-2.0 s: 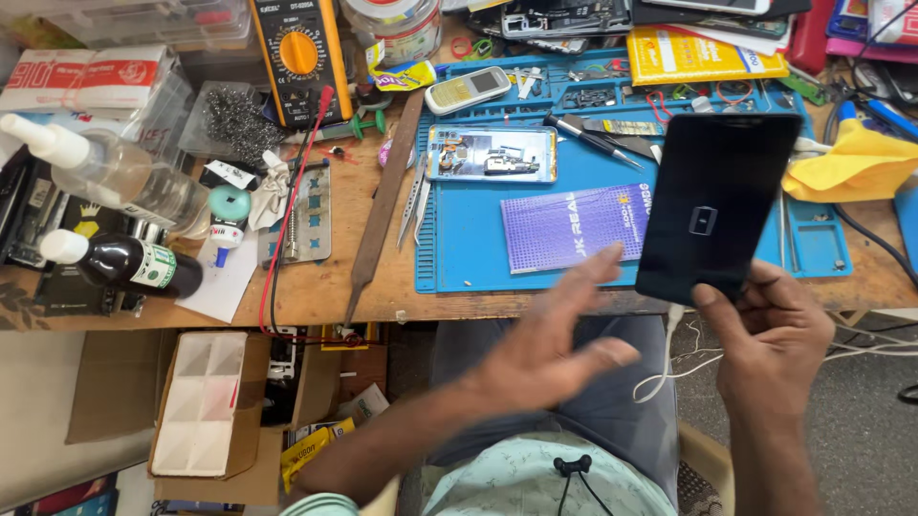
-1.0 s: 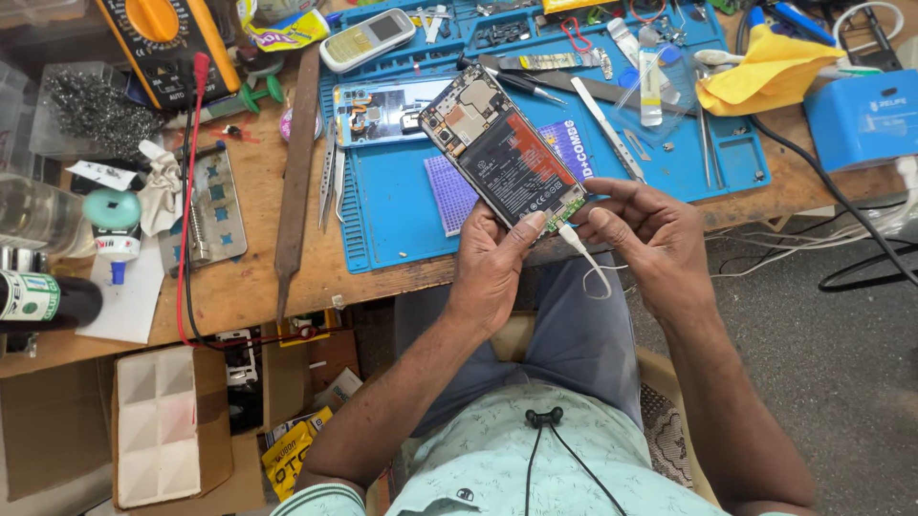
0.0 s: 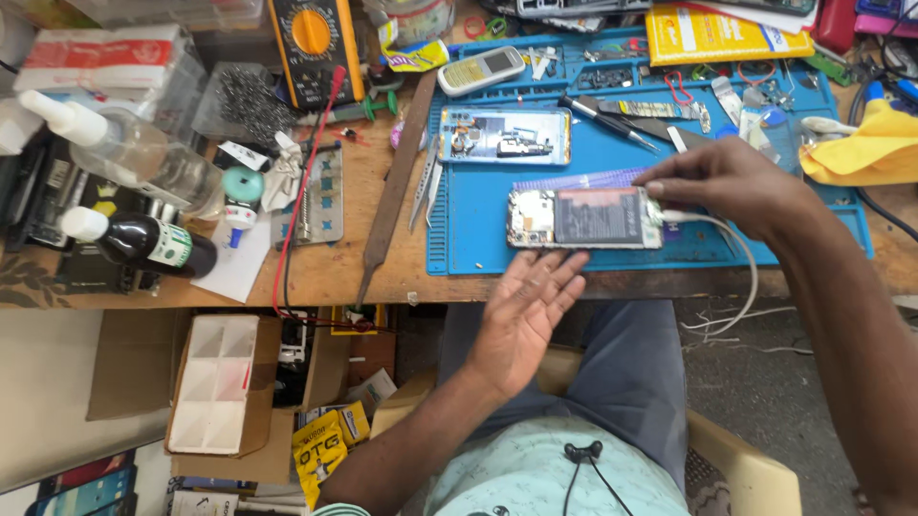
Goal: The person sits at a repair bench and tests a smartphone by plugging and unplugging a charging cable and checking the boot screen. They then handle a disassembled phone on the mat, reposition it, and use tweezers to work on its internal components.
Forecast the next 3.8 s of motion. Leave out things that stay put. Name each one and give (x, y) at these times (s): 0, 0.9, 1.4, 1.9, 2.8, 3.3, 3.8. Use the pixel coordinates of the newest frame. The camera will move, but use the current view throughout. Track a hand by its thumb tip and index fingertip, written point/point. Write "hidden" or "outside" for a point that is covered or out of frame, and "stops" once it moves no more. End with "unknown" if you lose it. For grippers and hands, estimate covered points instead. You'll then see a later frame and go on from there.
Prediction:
opened black smartphone with exposed battery: (584, 219) (551, 217) (544, 209) (521, 204) (571, 217) stops
white single-plug charging cable: (743, 251) (755, 268) stops
gold smartphone in butterfly case: hidden hidden hidden hidden (851, 337) outside (898, 312)
left hand: (536, 273)/(551, 236) (531, 280)/(534, 228) (522, 265)/(513, 214) (500, 254)/(483, 206) (785, 363)/(808, 334) (799, 350)/(820, 296) (786, 286)/(797, 277)
right hand: (652, 192)/(640, 184) outside unknown

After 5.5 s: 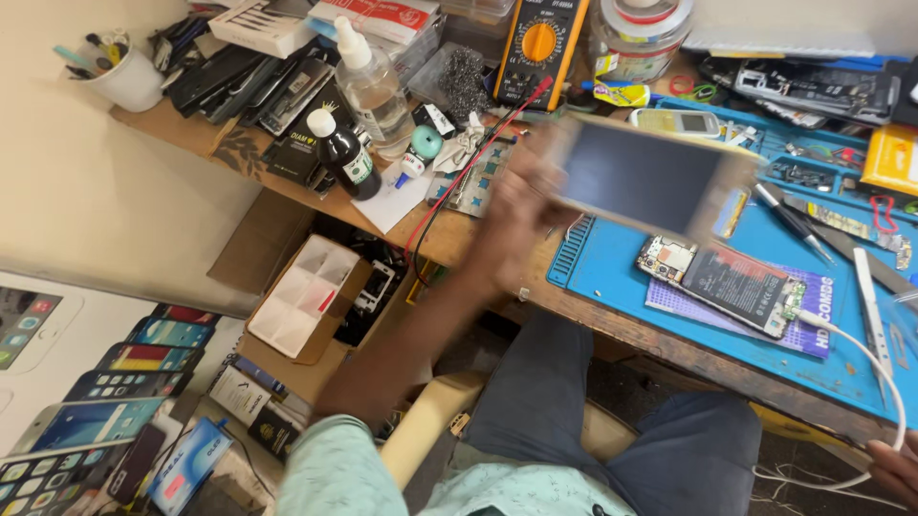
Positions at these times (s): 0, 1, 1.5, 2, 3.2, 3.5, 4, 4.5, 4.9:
gold smartphone in butterfly case: (641, 175) (504, 146) (494, 155) stops
white multi-plug charging cable: hidden hidden hidden hidden outside outside outside (802, 506) (798, 511)
left hand: (557, 174)/(564, 151) (496, 154)/(457, 93) unknown
right hand: (886, 444)/(914, 418) (892, 480)/(886, 454) outside outside outside outside outside outside (825, 513)/(849, 492)

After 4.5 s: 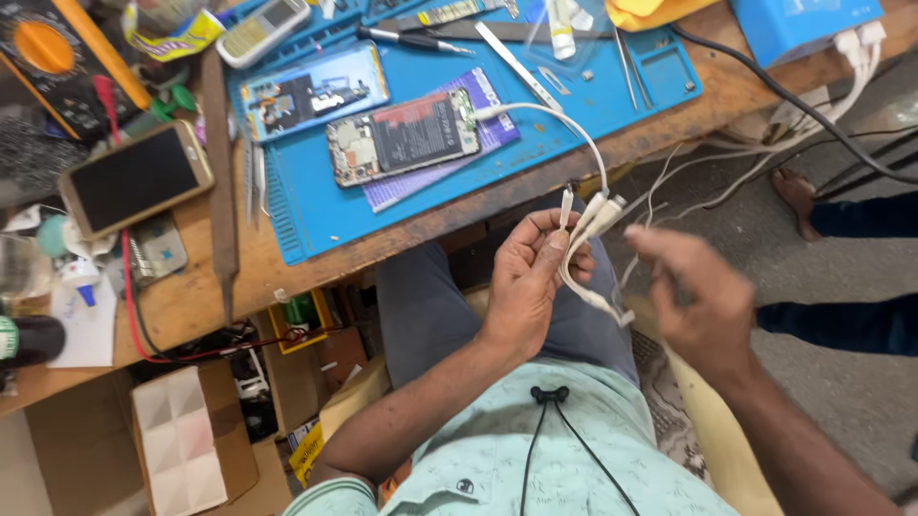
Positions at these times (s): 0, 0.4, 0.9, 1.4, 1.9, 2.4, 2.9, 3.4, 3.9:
white multi-plug charging cable: (585, 236) (590, 241) (622, 223) (546, 227) (515, 215) (476, 229) (477, 214) (485, 214) (487, 210)
yellow cloth: (657, 11) (657, 11) (657, 11) (657, 11) (657, 11) outside outside hidden hidden
white and green toothbrush: outside outside outside outside outside outside outside (607, 64) (586, 183)
left hand: (562, 231)/(576, 219) (572, 244)/(578, 233) (502, 271)/(498, 237) (520, 255)/(523, 235) (500, 242)/(499, 224) (484, 228)/(486, 211) (492, 211)/(487, 198) (503, 208)/(498, 196) (494, 205)/(490, 197)
right hand: (634, 278)/(629, 242) (599, 228)/(604, 198) (595, 231)/(602, 225) (532, 251)/(534, 232) (561, 248)/(558, 215) outside outside (656, 20)/outside (551, 203)/(510, 179)

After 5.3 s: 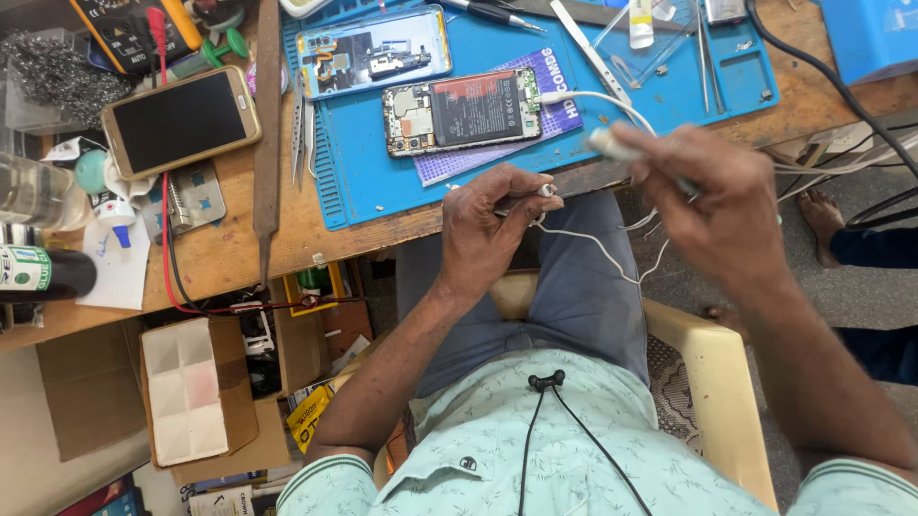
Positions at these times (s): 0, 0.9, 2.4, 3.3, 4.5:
white multi-plug charging cable: (536, 198) (548, 198) (553, 190) stops
white and green toothbrush: (660, 165) (825, 30) stops
metal tweezers: (709, 64) (709, 64) (703, 18) (725, 46) (725, 46)
small metal blade: (625, 70) hidden (671, 65) (580, 179) (578, 181)
left hand: (546, 193)/(546, 185) (558, 195)/(557, 184) (568, 193)/(564, 178) stops
right hand: (641, 167)/(622, 127) (712, 59)/(719, 39) (676, 93)/(674, 78) (585, 183)/(585, 162) (589, 189)/(586, 171)

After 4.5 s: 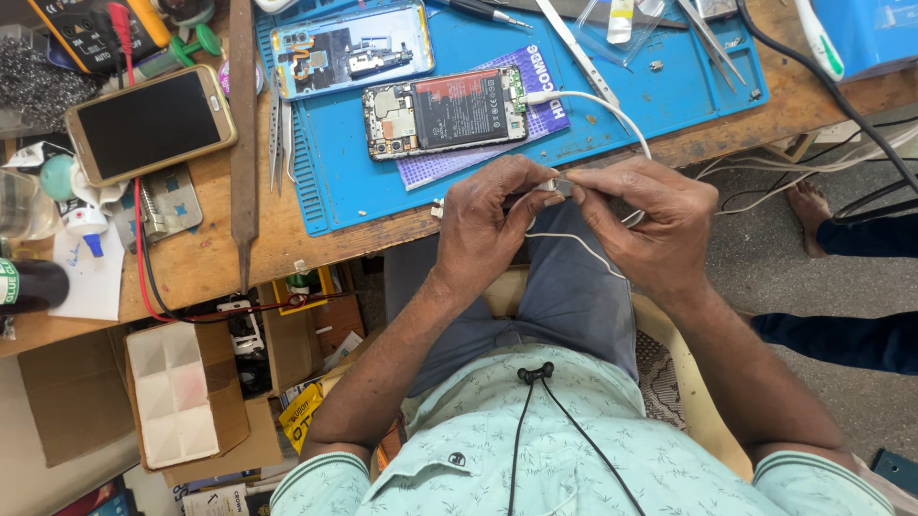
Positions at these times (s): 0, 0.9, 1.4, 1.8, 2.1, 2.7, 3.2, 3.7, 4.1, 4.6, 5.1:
gold smartphone in butterfly case: (151, 125) (151, 125) (151, 125) (151, 125) (151, 125) (151, 125) (151, 125) (151, 125) (177, 112) (244, 150) (318, 178)
white multi-plug charging cable: (545, 189) (547, 193) (549, 194) (548, 195) (548, 196) (549, 196) (541, 190) (527, 230) (508, 272) (489, 249) (410, 203)
small metal blade: (565, 185) (564, 187) (564, 190) (565, 191) (565, 192) (566, 191) (581, 175) hidden hidden hidden (667, 55)
left hand: (557, 196)/(551, 178) (552, 199)/(553, 178) (553, 201)/(555, 180) (553, 203)/(556, 182) (551, 202)/(555, 182) (553, 204)/(556, 185) (546, 192)/(548, 174) (520, 243)/(518, 239) (220, 148)/(164, 30) (269, 205)/(232, 72) (342, 231)/(332, 100)
right hand: (577, 190)/(574, 172) (578, 200)/(582, 192) (576, 204)/(579, 194) (575, 206)/(579, 195) (575, 206)/(579, 196) (578, 199)/(576, 192) (616, 172)/(616, 162) (538, 256)/(522, 217) (538, 257)/(514, 233) (519, 236)/(506, 214) (418, 200)/(406, 162)

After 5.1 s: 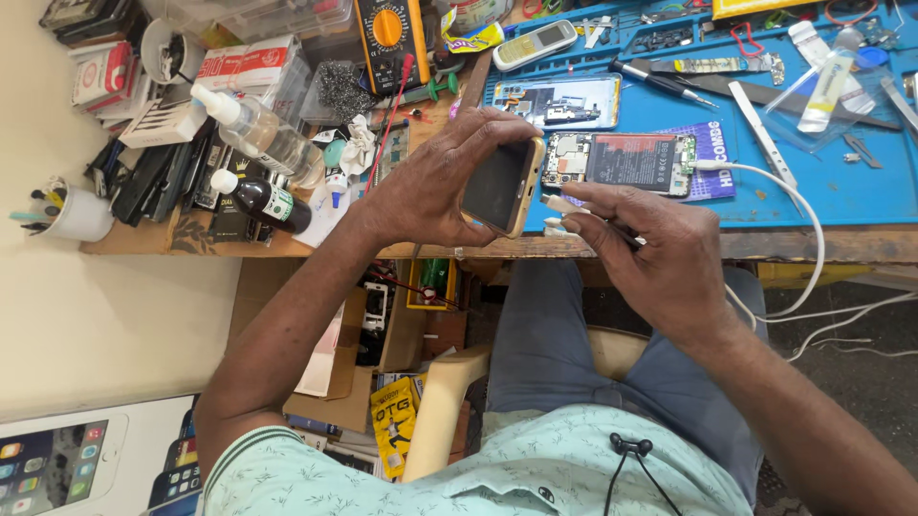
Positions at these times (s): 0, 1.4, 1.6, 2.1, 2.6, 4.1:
gold smartphone in butterfly case: (502, 183) (547, 185) (614, 188) (674, 179) (757, 230) (906, 232)
white multi-plug charging cable: (565, 218) (603, 305) (640, 328) (654, 314) (718, 366) (793, 360)
left hand: (500, 232)/(532, 131) (552, 234)/(616, 222) (581, 230)/(690, 210) (617, 225)/(637, 200) (643, 232)/(659, 180) (548, 184)/(540, 166)
right hand: (572, 217)/(572, 185) (624, 261)/(610, 238) (682, 264)/(662, 240) (710, 261)/(700, 232) (810, 325)/(783, 282) outside/(905, 300)

